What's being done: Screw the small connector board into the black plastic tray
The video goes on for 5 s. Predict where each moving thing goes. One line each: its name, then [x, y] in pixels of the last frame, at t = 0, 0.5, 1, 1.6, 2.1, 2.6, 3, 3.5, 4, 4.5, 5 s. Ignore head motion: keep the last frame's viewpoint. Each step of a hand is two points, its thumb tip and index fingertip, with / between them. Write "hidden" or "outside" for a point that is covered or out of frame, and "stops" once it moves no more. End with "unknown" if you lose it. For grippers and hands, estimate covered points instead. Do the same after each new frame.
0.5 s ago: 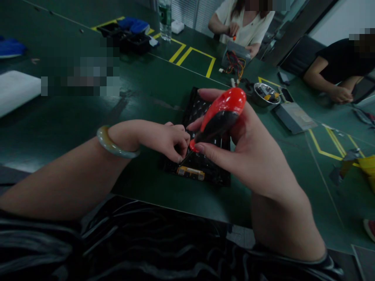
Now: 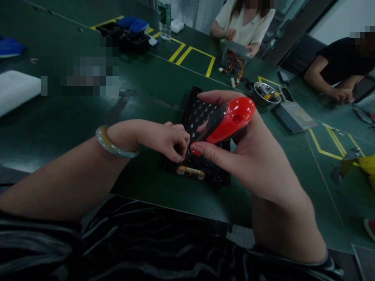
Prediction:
red and black screwdriver: [218, 127] [218, 127] [234, 113] [225, 115] [242, 111] [249, 114] [256, 115] [253, 117] [252, 118] [252, 119] [253, 122]
left hand: [179, 158]/[183, 153] [179, 159]/[180, 158] [182, 160]/[178, 159] [190, 150]/[186, 149] [190, 159]/[191, 154] [196, 162]/[198, 161] [201, 169]/[202, 166] [202, 164]/[202, 165] stops
right hand: [195, 146]/[204, 100] [201, 145]/[209, 118] [215, 129]/[231, 103] [212, 126]/[220, 104] [227, 129]/[242, 105] [231, 132]/[246, 112] [238, 135]/[253, 111] [232, 136]/[246, 114] [235, 138]/[251, 118] [235, 141]/[250, 120] [234, 141]/[252, 122]

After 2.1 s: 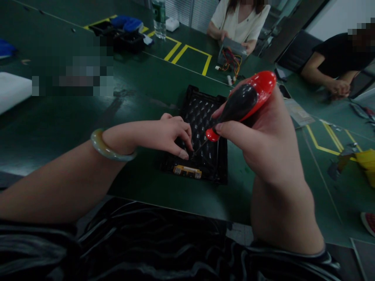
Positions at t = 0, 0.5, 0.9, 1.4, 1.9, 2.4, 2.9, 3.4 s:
red and black screwdriver: [236, 108] [242, 110] [249, 112] [246, 113] [245, 115] [245, 115] [246, 118] [240, 119]
left hand: [187, 158]/[188, 153] [193, 161]/[195, 160] [198, 167]/[199, 165] [198, 162]/[199, 164] [198, 163]/[199, 164] [199, 163]/[199, 165] stops
right hand: [221, 126]/[234, 102] [225, 129]/[239, 109] [232, 132]/[246, 107] [226, 133]/[239, 111] [229, 135]/[244, 114] [229, 138]/[243, 116] [227, 139]/[245, 118] [221, 138]/[233, 115]

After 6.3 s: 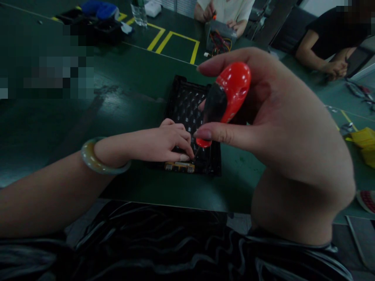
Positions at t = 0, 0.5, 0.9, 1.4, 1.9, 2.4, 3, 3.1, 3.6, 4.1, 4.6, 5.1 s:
red and black screwdriver: [220, 105] [225, 108] [224, 108] [232, 106] [247, 89] [199, 101] [260, 73] [261, 71] [334, 29] [363, 93] [274, 129] [273, 132]
left hand: [188, 157]/[191, 161] [188, 156]/[190, 161] [188, 158]/[191, 161] [187, 157]/[192, 161] [190, 146]/[192, 150] [186, 111]/[184, 112] [184, 98]/[192, 113] [193, 119]/[194, 115] [184, 106]/[183, 102] [196, 147]/[195, 149] [200, 162]/[200, 167] [199, 162]/[201, 166]
right hand: [201, 136]/[207, 92] [202, 127]/[212, 95] [202, 134]/[213, 107] [200, 129]/[217, 106] [215, 105]/[231, 93] [174, 107]/[193, 98] [265, 35]/[273, 48] [272, 31]/[277, 48] unknown

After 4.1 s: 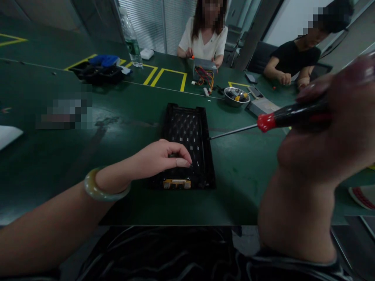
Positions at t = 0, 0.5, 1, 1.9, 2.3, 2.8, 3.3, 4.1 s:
red and black screwdriver: [287, 117] [248, 142] [248, 144] [241, 151] [240, 153] [246, 154] [247, 157] [248, 158]
left hand: [189, 164]/[189, 165] [195, 177]/[196, 181] [194, 177]/[196, 180] [194, 174]/[195, 171] [192, 181]/[194, 178] stops
right hand: [346, 63]/[368, 60] [258, 123]/[263, 124] [257, 126]/[261, 126] [244, 133]/[251, 132] [243, 138]/[250, 135] [246, 144]/[255, 141] [242, 154]/[260, 141] [242, 155]/[264, 142]

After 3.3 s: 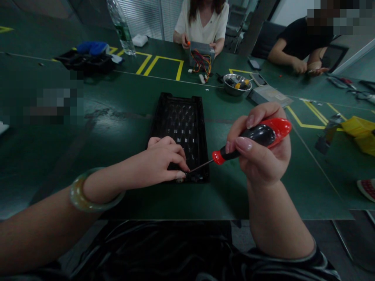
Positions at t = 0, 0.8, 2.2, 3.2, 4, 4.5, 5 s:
red and black screwdriver: [239, 148] [241, 148] [240, 148] [230, 138] [232, 138] [228, 134] [228, 134]
right hand: [233, 144]/[255, 127] [232, 144]/[261, 128] [235, 159]/[258, 129] [249, 141]/[240, 111] [232, 146]/[236, 105] [223, 145]/[228, 113] [220, 143]/[227, 105]

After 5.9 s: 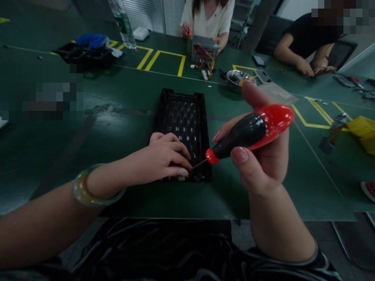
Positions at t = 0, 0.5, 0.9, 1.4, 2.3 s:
red and black screwdriver: [239, 138] [239, 136] [249, 134] [195, 135] [191, 136]
left hand: [190, 175]/[191, 173] [185, 169]/[188, 170] [186, 161]/[189, 162] [166, 120]/[166, 110] [160, 123]/[162, 122]
right hand: [228, 158]/[246, 92] [232, 151]/[258, 85] [252, 142]/[280, 91] [202, 139]/[186, 132] [203, 135]/[207, 137]

